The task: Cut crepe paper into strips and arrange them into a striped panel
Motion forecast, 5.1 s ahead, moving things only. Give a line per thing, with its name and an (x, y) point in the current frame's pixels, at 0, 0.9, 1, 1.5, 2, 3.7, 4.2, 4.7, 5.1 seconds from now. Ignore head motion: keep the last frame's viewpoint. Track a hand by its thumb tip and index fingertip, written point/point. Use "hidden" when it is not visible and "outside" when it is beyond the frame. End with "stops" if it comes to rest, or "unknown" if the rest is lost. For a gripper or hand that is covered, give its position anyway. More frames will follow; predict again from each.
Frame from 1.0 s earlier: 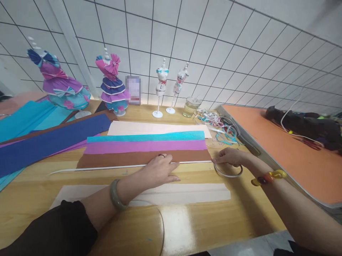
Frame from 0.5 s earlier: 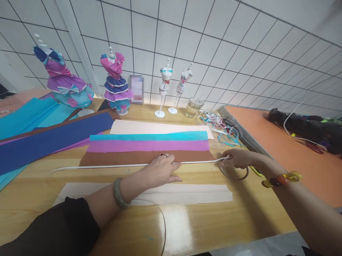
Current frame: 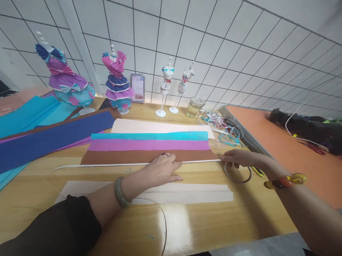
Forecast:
white tape backing strip: (136, 164) (136, 165) (136, 165) (136, 165) (136, 165) (136, 165) (136, 165) (136, 165) (128, 175)
left hand: (184, 181)/(180, 167) (183, 180)/(181, 165) (183, 180)/(182, 166) (183, 180)/(181, 166) (183, 180)/(181, 166) (180, 182)/(180, 167) (142, 176)/(142, 173) (65, 168)/(68, 167) (56, 172)/(72, 164)
right hand: (221, 158)/(228, 166) (198, 182)/(186, 169) (195, 182)/(186, 169) (201, 176)/(197, 163) (213, 173)/(211, 163) (212, 168)/(208, 165) unknown

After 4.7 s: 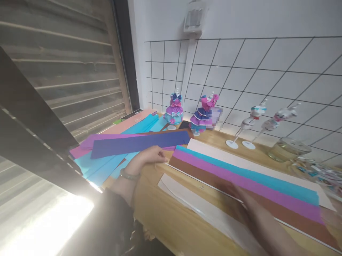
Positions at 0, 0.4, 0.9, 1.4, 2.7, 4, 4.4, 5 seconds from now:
white tape backing strip: (214, 188) (223, 193) (216, 191) (172, 171) (194, 178) hidden (293, 234) (269, 215)
left hand: (166, 161)/(164, 160) (161, 161)/(166, 159) (158, 159)/(165, 155) (166, 159)/(172, 153) (170, 164)/(167, 160) (170, 161)/(172, 161) (171, 161)/(171, 164) (172, 162)/(170, 164)
right hand: (230, 198)/(217, 181) (179, 177)/(171, 170) (174, 174)/(169, 176) (175, 172)/(170, 172) (199, 175)/(202, 182) unknown

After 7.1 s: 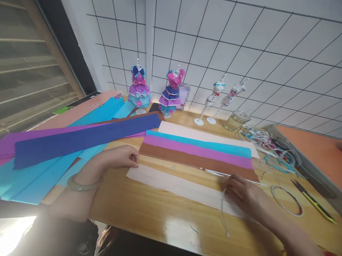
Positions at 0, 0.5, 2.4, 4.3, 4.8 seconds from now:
white tape backing strip: (227, 186) (233, 175) stops
pale pink crepe paper strip: (192, 192) (192, 191) (185, 174) (180, 174) (180, 175)
left hand: (138, 166)/(135, 166) (137, 165)/(134, 167) (137, 156)/(135, 156) (140, 154)/(136, 150) (140, 153)/(136, 151)

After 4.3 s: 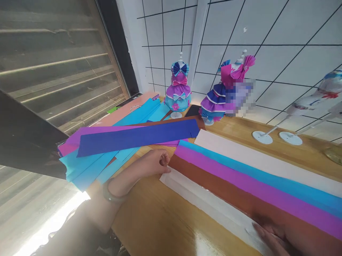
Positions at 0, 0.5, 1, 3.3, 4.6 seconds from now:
pale pink crepe paper strip: (222, 213) (220, 211) (245, 222) (242, 222) (247, 227)

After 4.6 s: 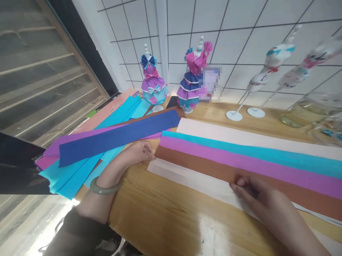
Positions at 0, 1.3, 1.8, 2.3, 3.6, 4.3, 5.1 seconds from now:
white tape backing strip: (318, 215) (318, 215) (318, 215) (318, 215) (311, 213) outside outside
pale pink crepe paper strip: (222, 191) (229, 193) (228, 193) (230, 193) (229, 205) (231, 205) (233, 204)
left hand: (157, 156)/(152, 152) (225, 181)/(224, 180) (228, 182)/(220, 178) (225, 180)/(220, 178) (239, 189)/(237, 191) stops
right hand: (234, 186)/(240, 190) (243, 188)/(241, 193) (241, 186)/(242, 193) (241, 185)/(246, 194) (267, 200)/(257, 195) outside (286, 250)/(266, 237)

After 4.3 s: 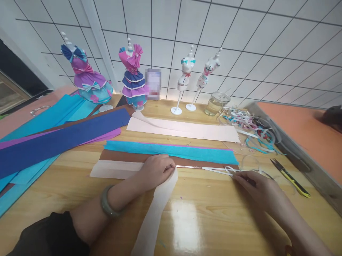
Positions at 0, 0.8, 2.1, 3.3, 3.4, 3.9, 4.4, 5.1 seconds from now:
pale pink crepe paper strip: (168, 183) (170, 182) (168, 183) (175, 176) (176, 175) (178, 175) stops
left hand: (171, 167)/(172, 172) (172, 168)/(173, 172) (172, 167)/(172, 171) (172, 167)/(173, 171) (172, 167)/(172, 171) (177, 171)/(176, 168) (177, 173)/(179, 168) (178, 174)/(180, 168)
right hand: (235, 179)/(234, 178) (189, 199)/(181, 196) (241, 186)/(243, 190) (202, 171)/(201, 173) (205, 170)/(203, 171) (211, 168)/(213, 175) (212, 167)/(217, 175) (213, 165)/(218, 174)

